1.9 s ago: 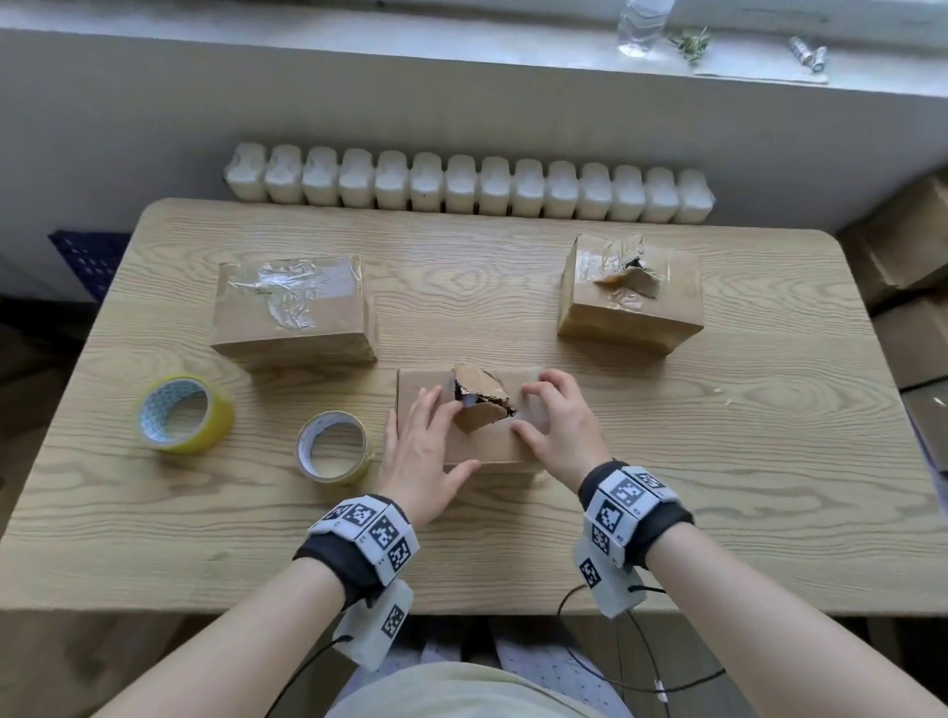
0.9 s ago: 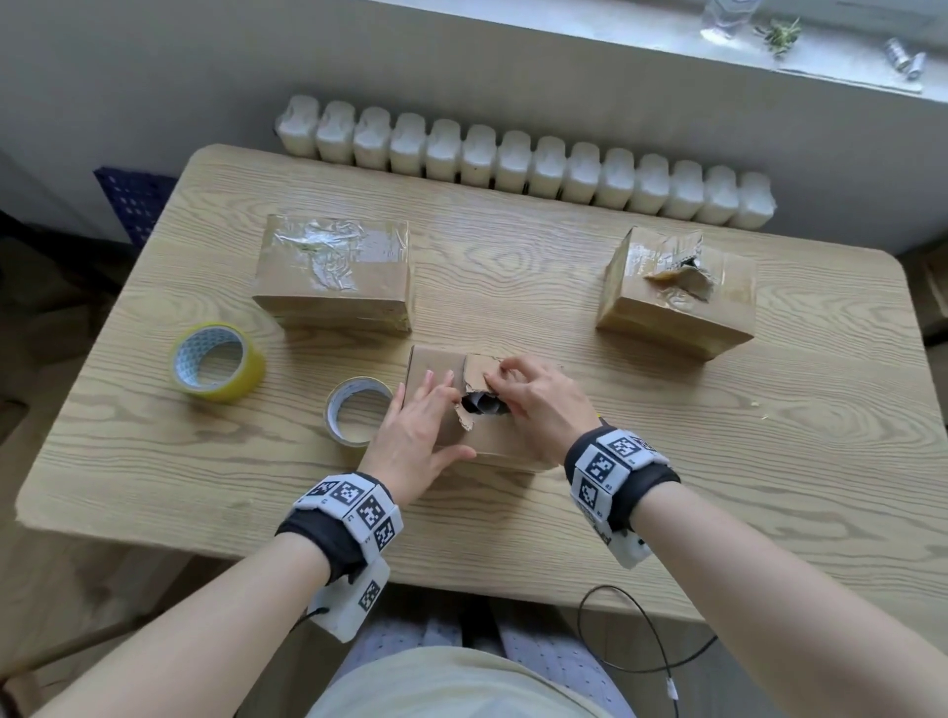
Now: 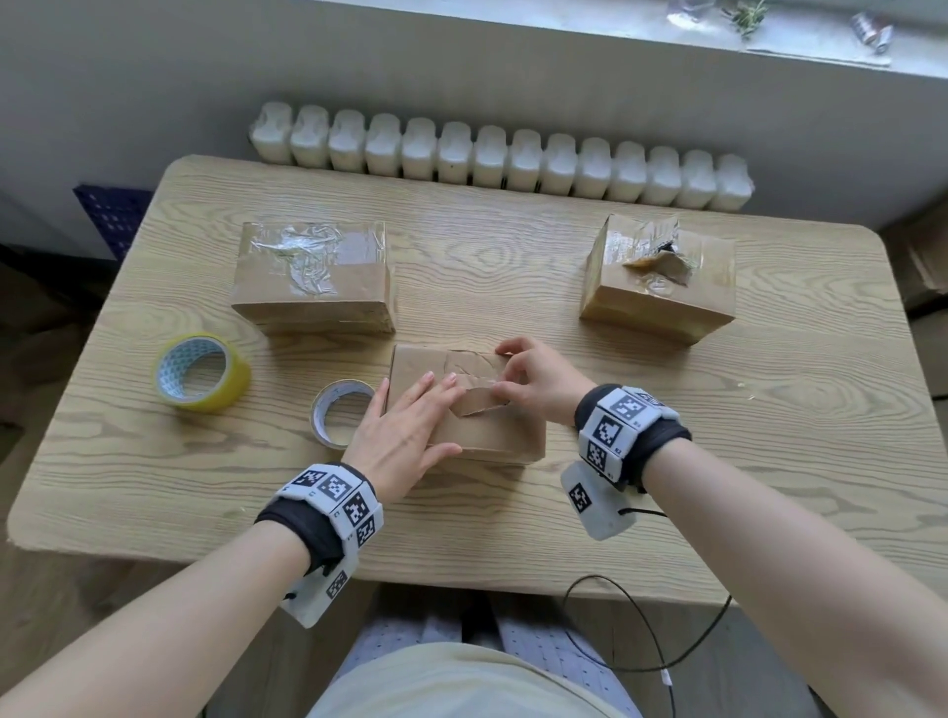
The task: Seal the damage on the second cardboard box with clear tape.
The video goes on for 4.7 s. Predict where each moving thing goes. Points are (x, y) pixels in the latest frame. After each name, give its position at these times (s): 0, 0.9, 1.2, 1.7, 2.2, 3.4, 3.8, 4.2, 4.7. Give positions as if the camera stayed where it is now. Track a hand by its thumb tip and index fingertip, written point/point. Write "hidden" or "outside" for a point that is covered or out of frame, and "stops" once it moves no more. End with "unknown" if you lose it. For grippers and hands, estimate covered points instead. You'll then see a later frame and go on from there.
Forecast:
thin yellowish clear tape roll with white core: (347, 413) (347, 413) (351, 418) (324, 395) (427, 398) (440, 407) (448, 395) (458, 392) (415, 371)
left hand: (461, 440)/(462, 378) (453, 443)/(452, 399) (345, 419)/(343, 395) (313, 413)/(316, 415) (409, 407)/(407, 413) (433, 417)/(426, 415) (442, 392)/(444, 377) (460, 380)/(429, 402) (391, 392)/(400, 352)
right hand: (490, 385)/(501, 393) (473, 447)/(469, 393) (472, 444)/(468, 393) (474, 446)/(466, 383) (483, 436)/(469, 393) (475, 387)/(480, 390) (483, 372)/(487, 374) (508, 368)/(514, 372) (520, 353)/(524, 359)

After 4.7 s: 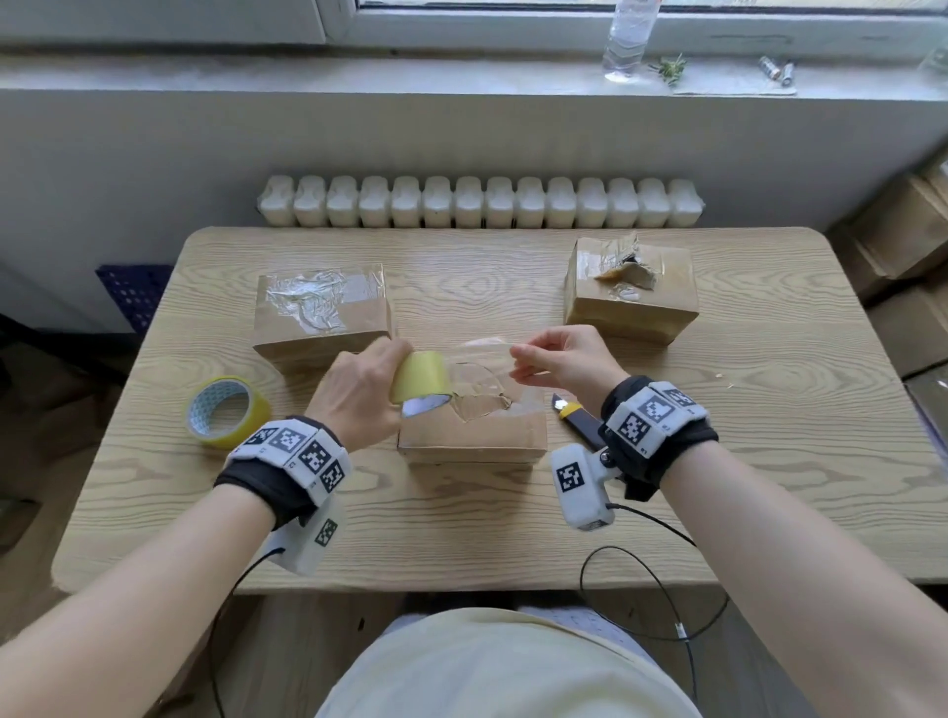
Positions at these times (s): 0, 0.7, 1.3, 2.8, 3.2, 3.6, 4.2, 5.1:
thin yellowish clear tape roll with white core: (421, 382) (400, 401) (415, 383) (414, 380) (437, 387) (389, 395) (384, 396) (390, 407)
black and yellow utility knife: (582, 423) (582, 423) (582, 423) (582, 423) (582, 423) (582, 423) (578, 416) (518, 398)
left hand: (401, 401)/(406, 365) (366, 405)/(431, 392) (383, 388)/(423, 396) (372, 397)/(413, 342) (454, 370)/(449, 360) (419, 377)/(417, 376) (416, 379)/(416, 381) (424, 376)/(417, 379)
right hand: (510, 354)/(514, 359) (522, 393)/(526, 401) (527, 396)/(529, 405) (474, 446)/(498, 380) (452, 458)/(455, 408) (457, 451)/(449, 397) (573, 429)/(591, 407) (517, 374)/(514, 376)

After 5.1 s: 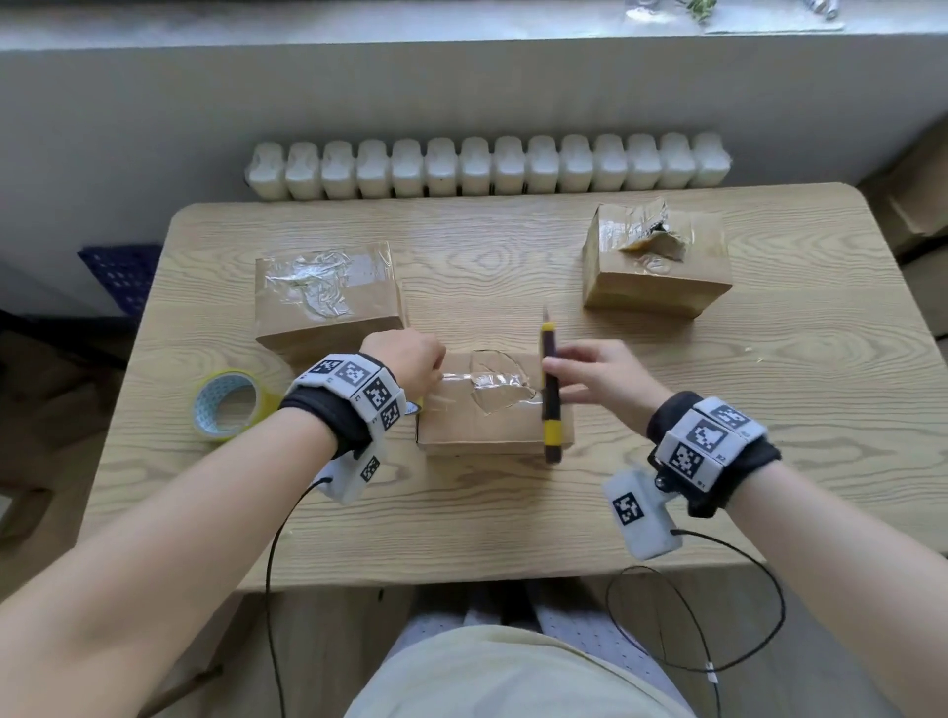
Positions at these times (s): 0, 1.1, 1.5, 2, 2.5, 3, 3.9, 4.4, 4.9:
thin yellowish clear tape roll with white core: (407, 400) (414, 401) (421, 409) (411, 404) (431, 394) (474, 397) (418, 383) (402, 371) (387, 360)
black and yellow utility knife: (551, 392) (497, 488) (611, 402) (607, 419) (634, 435) stops
left hand: (441, 365)/(434, 367) (443, 357)/(439, 363) (456, 366)/(453, 370) (446, 360)/(442, 366) (464, 345)/(462, 354) (477, 392)/(474, 365) (467, 358)/(445, 357) (465, 349)/(439, 354) (450, 350)/(445, 361)
right hand: (545, 363)/(540, 363) (477, 452)/(480, 466) (592, 372)/(596, 382) (612, 438)/(625, 420) (567, 337)/(572, 344) (516, 352)/(515, 358) (547, 359)/(552, 377) (550, 348)/(557, 361) (548, 348)/(571, 357)

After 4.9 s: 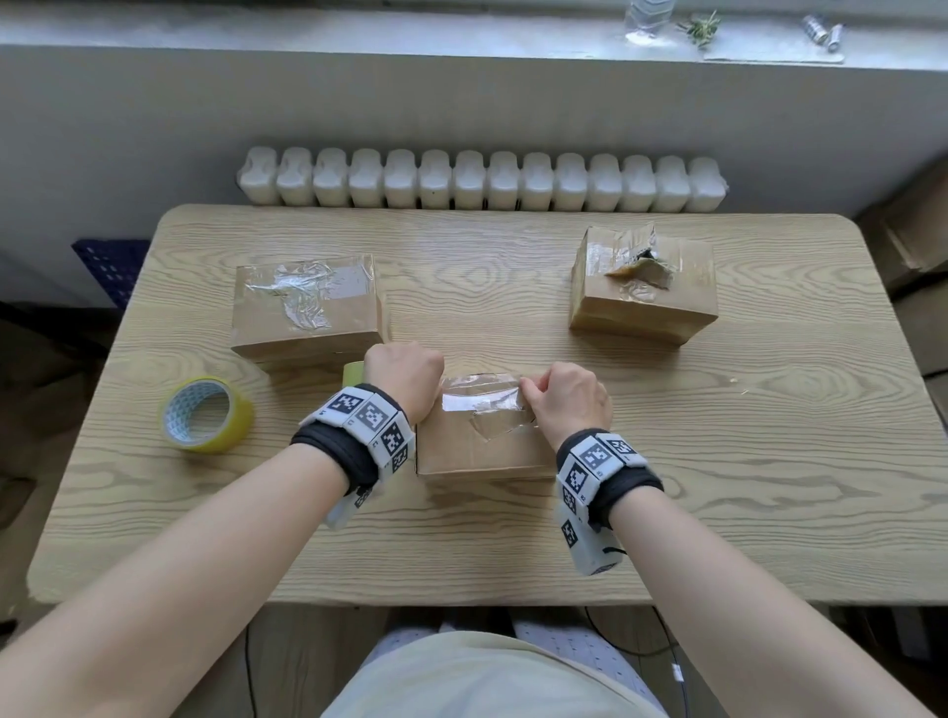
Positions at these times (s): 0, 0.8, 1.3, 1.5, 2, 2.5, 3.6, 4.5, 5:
thin yellowish clear tape roll with white core: (360, 378) (403, 404) (407, 406) (398, 405) (397, 406) (404, 407) (410, 407) (412, 406) (404, 423)
black and yellow utility knife: (602, 472) (602, 472) (602, 472) (602, 472) (606, 439) (537, 426) (466, 506) (620, 439) (610, 510)
left hand: (426, 370)/(420, 381) (432, 367)/(429, 367) (436, 375)/(433, 375) (435, 376)/(431, 380) (434, 371)/(435, 377) (441, 373)/(435, 375) (439, 369)/(436, 374) (442, 364)/(440, 370) (432, 379)/(431, 384)
right hand: (525, 373)/(549, 382) (440, 439)/(446, 375) (556, 401)/(567, 367) (597, 433)/(608, 425) (591, 445)/(613, 432) (522, 381)/(522, 384) (471, 452)/(477, 467) (599, 452)/(617, 436) (479, 456)/(489, 392)

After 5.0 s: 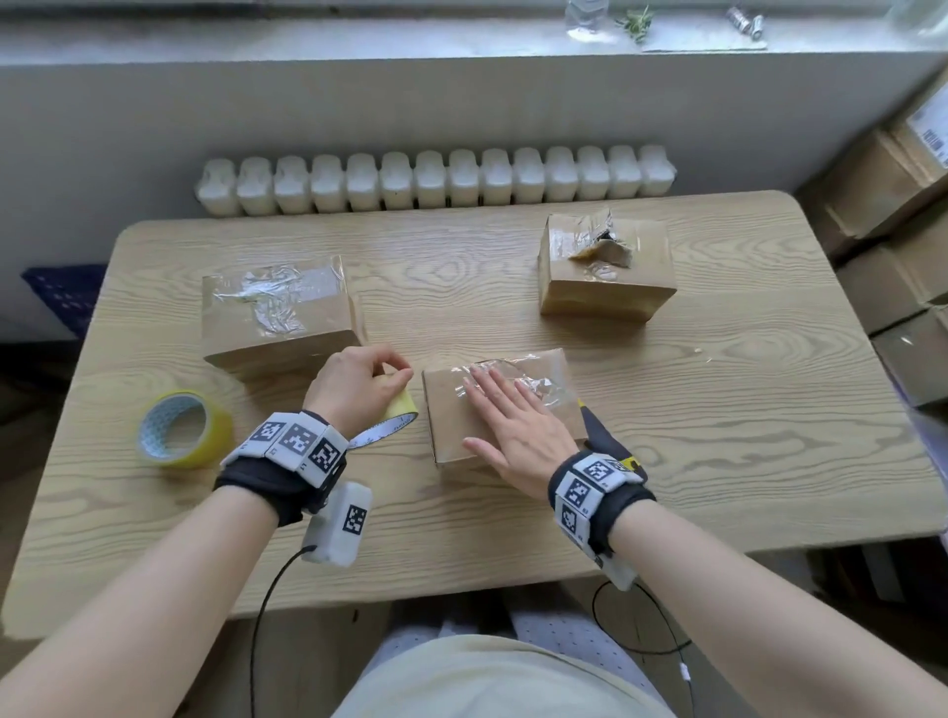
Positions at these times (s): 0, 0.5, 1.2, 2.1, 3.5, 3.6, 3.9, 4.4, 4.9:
thin yellowish clear tape roll with white core: (387, 415) (392, 416) (318, 420) (431, 386) (460, 323) (461, 322) (462, 321) (458, 313) (454, 337)
left hand: (411, 368)/(411, 373) (420, 366)/(420, 372) (352, 407)/(334, 424) (427, 390)/(431, 375) (465, 368)/(460, 378) (465, 369)/(459, 378) (467, 368)/(462, 373) (467, 360)/(459, 364) (443, 359)/(448, 352)
right hand: (464, 438)/(468, 378) (451, 357)/(450, 366) (588, 312)/(588, 322) (453, 349)/(448, 332) (457, 327)/(448, 310) (457, 325)/(452, 311) (464, 321)/(456, 310) (465, 317)/(464, 303) (475, 310)/(464, 294)

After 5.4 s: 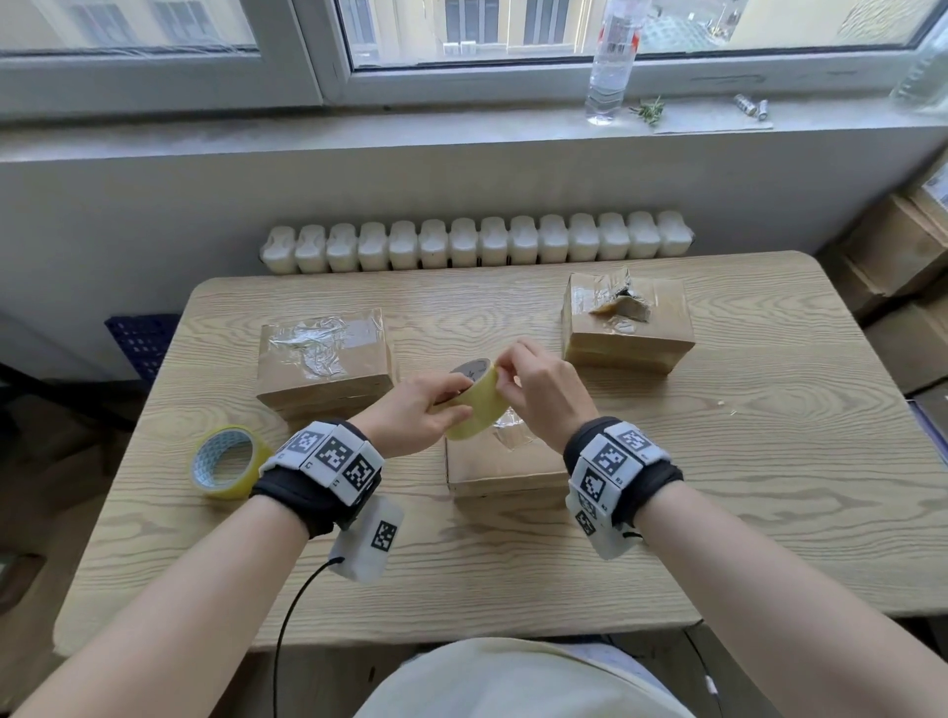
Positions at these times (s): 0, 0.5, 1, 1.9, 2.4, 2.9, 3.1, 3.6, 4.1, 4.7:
brown cardboard box with torn top: (505, 450) (505, 450) (505, 450) (505, 450) (505, 450) (505, 450) (505, 450) (505, 440) (457, 394) (505, 428)
thin yellowish clear tape roll with white core: (474, 398) (455, 421) (446, 421) (395, 435) (400, 443) (396, 447) (394, 450) (392, 450) (386, 371) (502, 359)
left hand: (471, 407)/(480, 399) (455, 418)/(457, 423) (453, 406)/(425, 422) (428, 422)/(401, 432) (428, 427)/(401, 439) (423, 416)/(401, 440) (422, 419)/(399, 443) (420, 421)/(397, 444) (408, 367)/(397, 346) (472, 355)/(484, 312)
right hand: (497, 368)/(500, 373) (495, 395)/(492, 398) (499, 399)/(501, 398) (509, 423)/(537, 404) (505, 418)/(523, 403) (465, 438)/(473, 388) (462, 461)/(471, 407) (432, 506)/(426, 394) (431, 439)/(443, 326) (503, 447)/(547, 335)

